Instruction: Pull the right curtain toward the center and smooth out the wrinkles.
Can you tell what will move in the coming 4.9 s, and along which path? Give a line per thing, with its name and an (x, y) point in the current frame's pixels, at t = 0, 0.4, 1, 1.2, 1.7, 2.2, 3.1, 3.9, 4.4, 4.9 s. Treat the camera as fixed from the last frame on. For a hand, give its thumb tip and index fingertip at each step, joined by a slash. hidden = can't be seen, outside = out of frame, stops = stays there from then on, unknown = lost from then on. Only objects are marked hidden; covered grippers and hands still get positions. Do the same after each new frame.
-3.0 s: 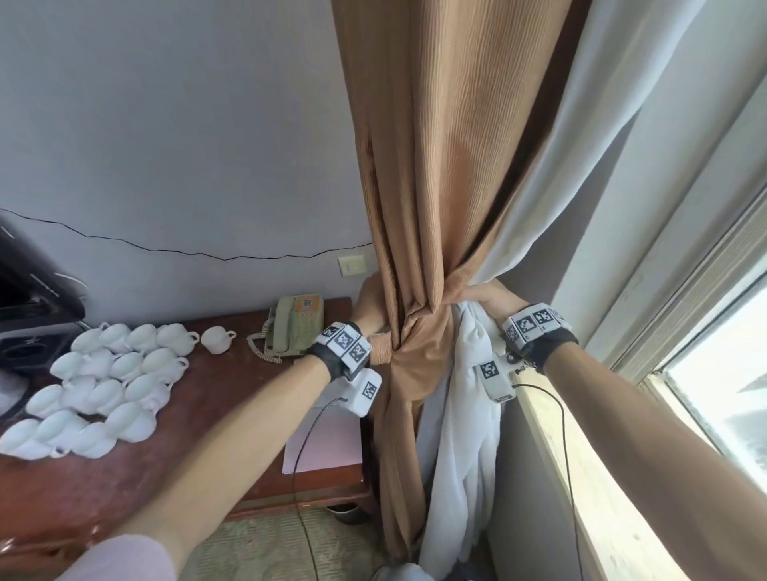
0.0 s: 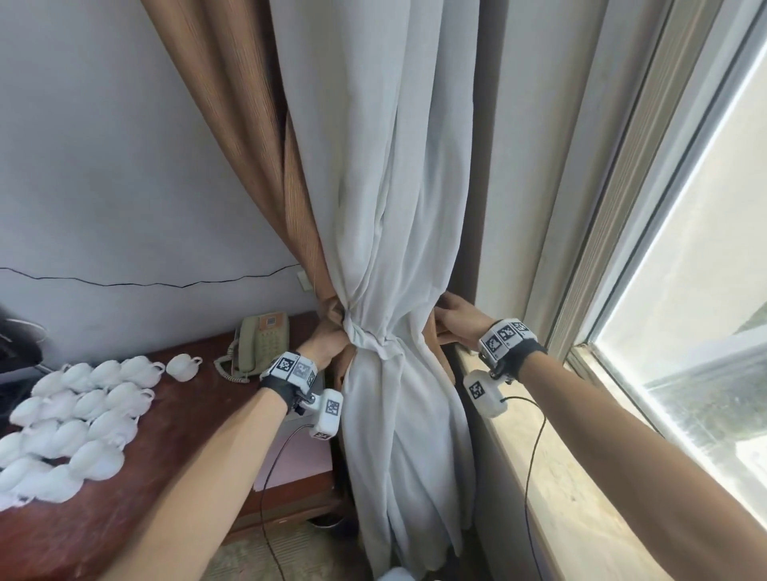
brown curtain: (270, 168) (272, 174) (274, 182) (304, 181) (333, 193) (360, 215) (367, 234) (380, 242) stops
white sheer curtain: (389, 240) (386, 244) (380, 250) (404, 246) (415, 242) (443, 245) (445, 249) (456, 252) stops
brown fabric curtain tie: (434, 335) (431, 330) (425, 322) (465, 353) (439, 377) (391, 356) (380, 347) (389, 353) (394, 346) (394, 345)

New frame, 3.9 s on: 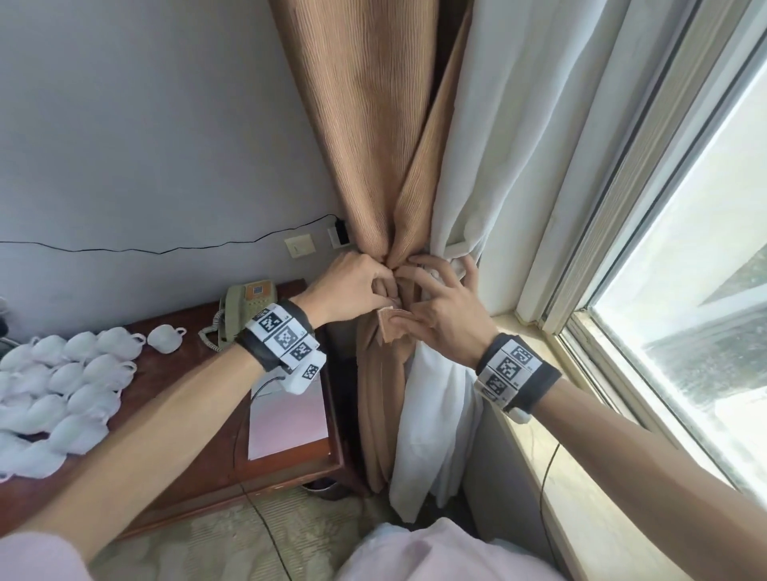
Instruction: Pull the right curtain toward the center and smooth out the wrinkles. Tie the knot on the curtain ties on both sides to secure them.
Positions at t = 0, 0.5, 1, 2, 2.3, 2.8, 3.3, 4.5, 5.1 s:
brown curtain: (386, 198) (385, 193) (384, 195) (391, 188) (371, 181) (360, 160) (355, 324) hidden hidden
white sheer curtain: (467, 210) (469, 208) (466, 211) (471, 202) (451, 205) (427, 184) (394, 359) hidden hidden
brown fabric curtain tie: (393, 317) (398, 311) (399, 310) (401, 300) (401, 284) (401, 277) (401, 277) hidden hidden
left hand: (394, 304)/(393, 298) (402, 305)/(398, 299) (398, 300)/(399, 299) (402, 294)/(403, 293) (393, 266)/(344, 230) (371, 248)/(350, 249) outside unknown
right hand: (391, 317)/(413, 322) (395, 315)/(417, 327) (395, 312)/(412, 323) (413, 310)/(406, 274) (419, 257)/(488, 210) (427, 241)/(430, 219) unknown

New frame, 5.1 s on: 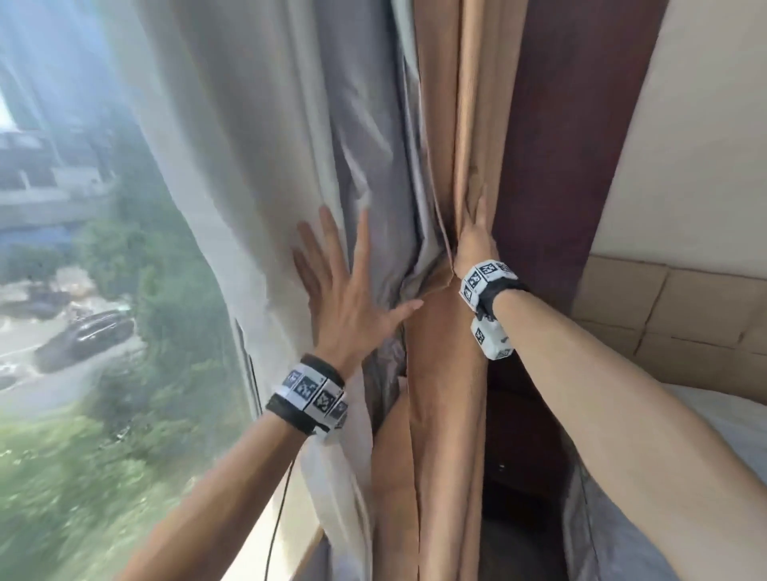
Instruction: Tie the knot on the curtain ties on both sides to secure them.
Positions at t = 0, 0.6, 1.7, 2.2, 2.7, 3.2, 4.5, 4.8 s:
brown curtain: (449, 287) (515, 224) (482, 199) (497, 192) (503, 184) (488, 188) (476, 196) (484, 198)
white sheer curtain: (270, 228) (407, 208) (432, 195) (465, 186) (465, 173) (459, 190) (451, 170) (453, 177)
left hand: (427, 300)/(359, 220) (519, 216)/(489, 164) (488, 198)/(441, 163) (500, 186)/(470, 159) (500, 180)/(481, 163) (476, 191)/(448, 169) (464, 188)/(459, 174) (473, 190)/(466, 182)
right hand: (463, 246)/(458, 195) (467, 307)/(506, 251) (443, 242)/(453, 216) (482, 239)/(496, 222) (466, 214)/(485, 194) (452, 227)/(462, 197) (449, 233)/(463, 209) (485, 216)/(496, 205)

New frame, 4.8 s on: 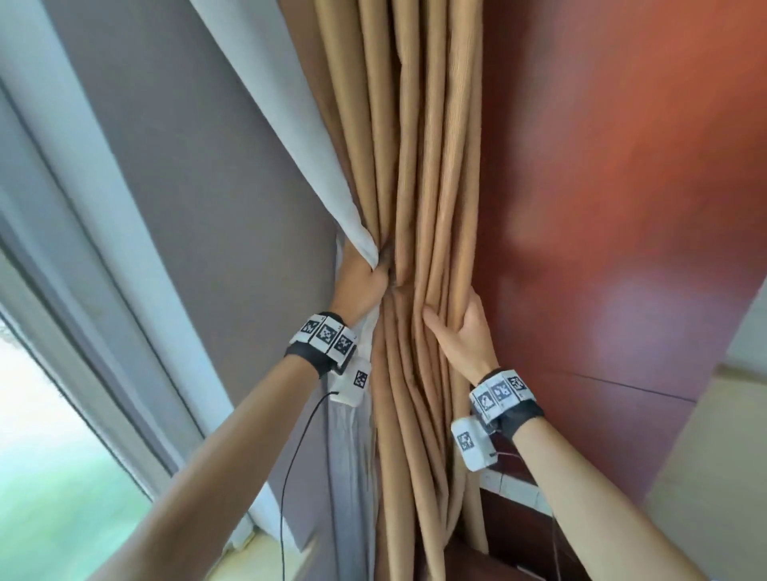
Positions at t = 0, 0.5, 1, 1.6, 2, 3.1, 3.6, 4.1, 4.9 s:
brown curtain: (422, 264) (350, 355) (249, 394) (283, 392) (357, 377) (355, 364) (367, 355) (350, 335) (375, 370)
white sheer curtain: (348, 216) (112, 214) outside outside outside (3, 147) (30, 143) (53, 132) (222, 252)
left hand: (389, 247)/(380, 225) (313, 380)/(264, 320) (213, 415)/(181, 367) (160, 475)/(170, 453) (307, 394)/(248, 334) (289, 383)/(230, 331) (287, 392)/(229, 323) (286, 384)/(248, 325) (388, 413)/(281, 335)
right hand: (423, 312)/(455, 276) (339, 425)/(407, 335) (181, 516)/(173, 458) (385, 360)/(417, 326) (354, 460)/(326, 460) (331, 431)/(334, 464) (360, 458)/(353, 390) (385, 368)/(390, 342) (353, 456)/(370, 435)

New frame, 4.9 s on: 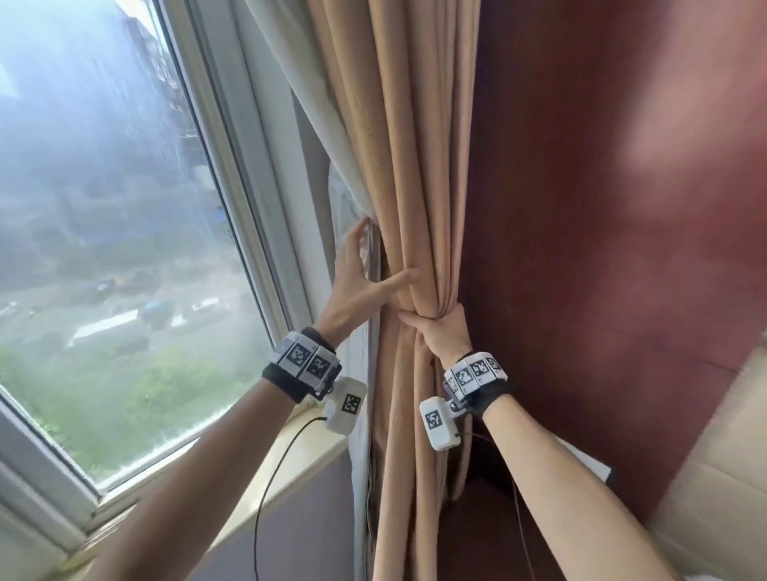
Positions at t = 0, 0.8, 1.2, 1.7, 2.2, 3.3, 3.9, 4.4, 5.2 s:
brown curtain: (419, 258) (392, 253) (351, 241) (374, 239) (401, 237) (397, 274) (410, 292) (388, 315) (379, 329)
white sheer curtain: (342, 162) (308, 188) (258, 185) (276, 187) (289, 182) (340, 249) (360, 281) (327, 295) (334, 309)
left hand: (418, 271)/(365, 222) (394, 271)/(368, 245) (352, 254)/(324, 238) (378, 252)/(349, 234) (391, 241)/(355, 232) (368, 331)/(317, 275) (422, 367)/(419, 337) (385, 363)/(379, 341) (367, 372)/(326, 344)
right hand: (399, 317)/(412, 308) (362, 327)/(370, 313) (420, 269)/(436, 260) (454, 233)/(456, 247) (421, 268)/(435, 288) (357, 323)/(372, 310) (378, 343)/(380, 331) (373, 413)/(384, 380) (353, 376)/(373, 353)

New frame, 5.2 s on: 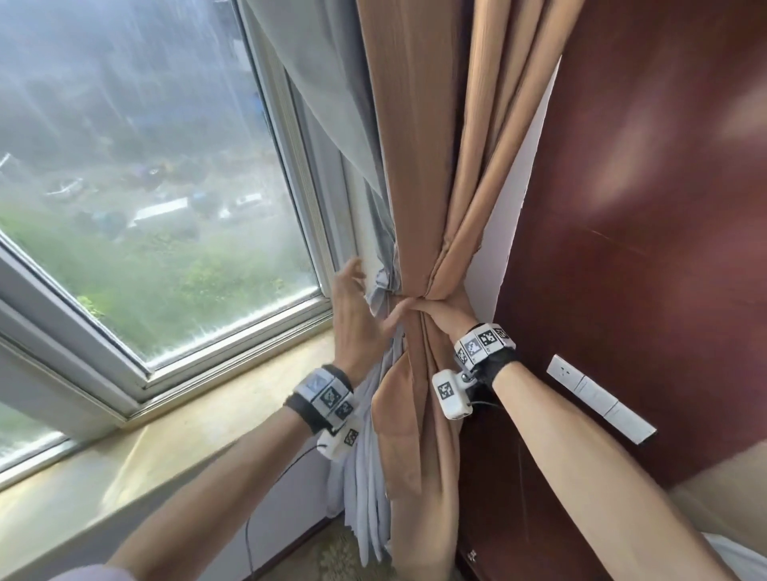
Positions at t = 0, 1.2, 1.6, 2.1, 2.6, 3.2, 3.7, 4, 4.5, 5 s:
brown curtain: (431, 252) (435, 263) (443, 269) (437, 280) (441, 283) (431, 304) (432, 298) (428, 293) (438, 294) (449, 301)
white sheer curtain: (381, 222) (382, 272) (389, 264) (384, 262) (365, 256) (347, 255) (357, 265) stops
brown fabric curtain tie: (398, 425) (398, 425) (427, 425) (459, 420) (464, 402) (466, 422) (454, 407) (459, 392) (488, 376) (498, 350)
left hand: (414, 301)/(369, 263) (422, 367)/(390, 352) (448, 360)/(414, 291) (446, 339)/(438, 329) (437, 336)/(423, 307) (428, 361)/(414, 347) (425, 346)/(418, 330) (433, 333)/(412, 306) (425, 337)/(414, 311) (435, 356)/(418, 330)
right hand: (396, 302)/(420, 278) (393, 299)/(423, 281) (402, 317)/(423, 295) (398, 327)/(425, 305) (434, 359)/(455, 336) (409, 381)/(410, 363) (394, 359)/(409, 341) (439, 380)/(462, 366) (525, 389)/(533, 389) (480, 353)/(502, 325)

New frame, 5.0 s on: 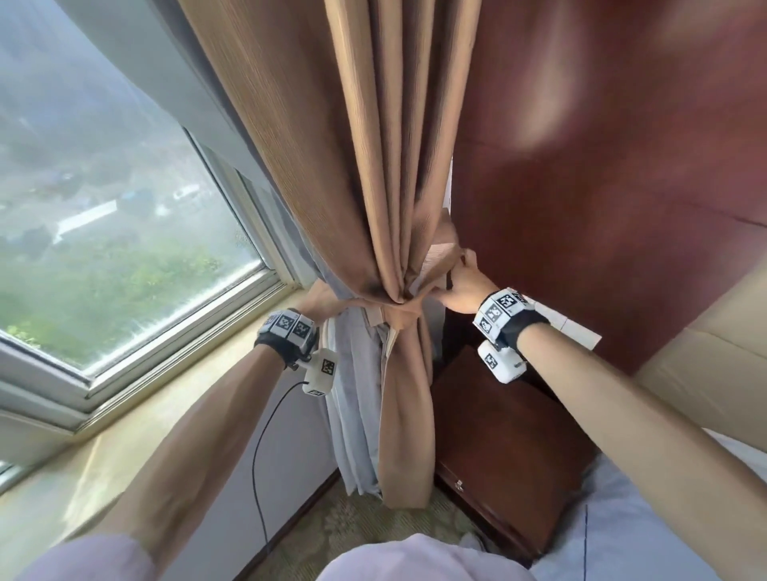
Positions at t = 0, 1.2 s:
white sheer curtain: (288, 222) (301, 243)
brown fabric curtain tie: (431, 276) (387, 307)
right hand: (429, 293)/(448, 262) (396, 265)/(395, 268)

